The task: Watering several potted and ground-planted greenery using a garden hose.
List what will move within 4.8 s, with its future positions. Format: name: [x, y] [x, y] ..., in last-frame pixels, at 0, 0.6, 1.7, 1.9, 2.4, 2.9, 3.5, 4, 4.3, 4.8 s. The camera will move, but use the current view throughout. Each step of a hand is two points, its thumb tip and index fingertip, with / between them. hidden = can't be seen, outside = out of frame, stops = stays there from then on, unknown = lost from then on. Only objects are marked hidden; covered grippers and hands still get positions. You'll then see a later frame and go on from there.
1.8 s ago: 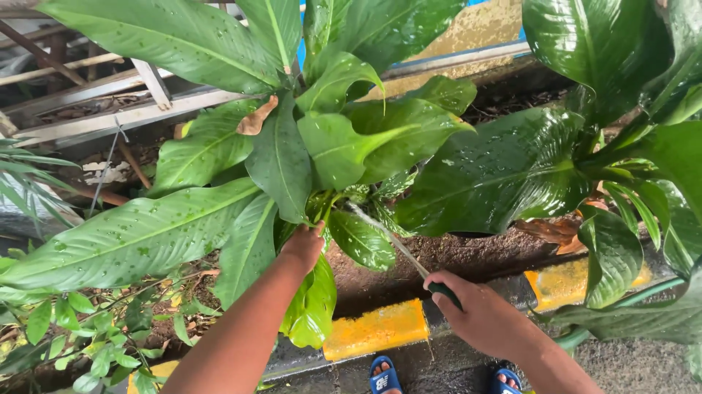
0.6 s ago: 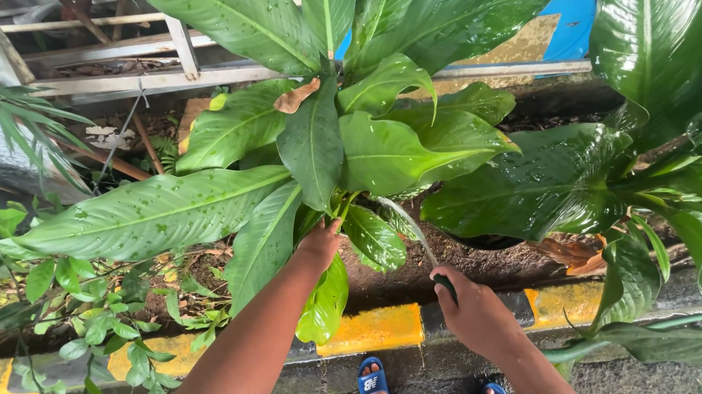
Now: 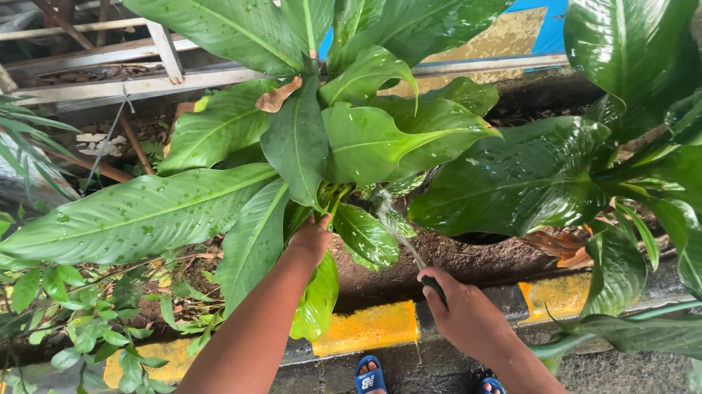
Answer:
green garden hose: [432, 286] [444, 289] [450, 255] [440, 246] [384, 213] [390, 220] [410, 227] [388, 273] [395, 277] [413, 260]
left hand: [318, 244]/[322, 241] [304, 246]/[314, 238] [304, 248]/[319, 235] [305, 247]/[319, 235] [308, 247]/[321, 235] [308, 251]/[320, 239] [305, 253]/[324, 236] [298, 249]/[313, 240] [311, 267]/[322, 239] [321, 214]/[331, 215]
right hand: [427, 290]/[424, 276] [438, 292]/[429, 274] [441, 261]/[436, 243] [432, 249]/[424, 232] [385, 216]/[377, 215] [386, 227]/[381, 225] [406, 235]/[398, 230] [386, 273]/[380, 270] [393, 277]/[390, 270] [407, 261]/[403, 252]

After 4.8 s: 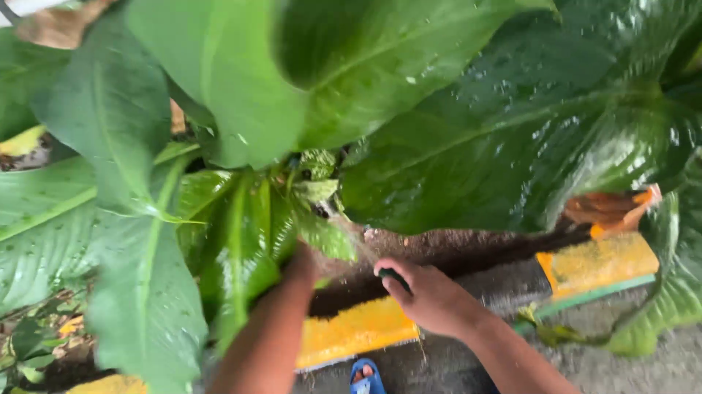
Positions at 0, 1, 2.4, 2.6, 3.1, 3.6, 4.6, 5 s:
green garden hose: [393, 278] [392, 298] [676, 390] outside hidden hidden hidden hidden
left hand: [293, 222]/[307, 221] [325, 257]/[334, 230] [303, 235]/[335, 217] [370, 192]/[399, 206] [300, 205]/[323, 197] [257, 200]/[210, 188] [381, 139]/[340, 40] [321, 131]/[296, 101]
right hand: [385, 281]/[381, 267] [387, 293]/[380, 283] outside/[625, 390] outside unknown

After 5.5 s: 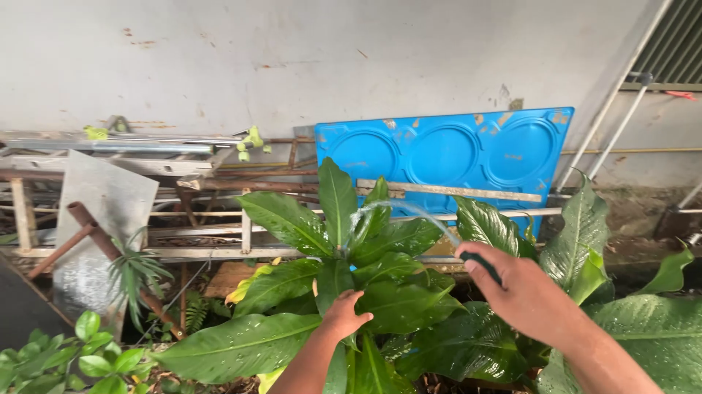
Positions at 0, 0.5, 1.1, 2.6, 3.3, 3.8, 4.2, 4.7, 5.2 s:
green garden hose: [479, 264] [490, 248] [444, 285] outside outside outside outside outside outside
left hand: [370, 317]/[359, 290] [351, 316]/[338, 294] [288, 368]/[256, 358] [344, 364]/[313, 379] outside/[358, 390] outside/[347, 391] outside outside [389, 367]/[398, 367]
right hand: [465, 269]/[458, 247] [472, 252]/[469, 231] [429, 291]/[420, 264] outside outside outside outside outside outside

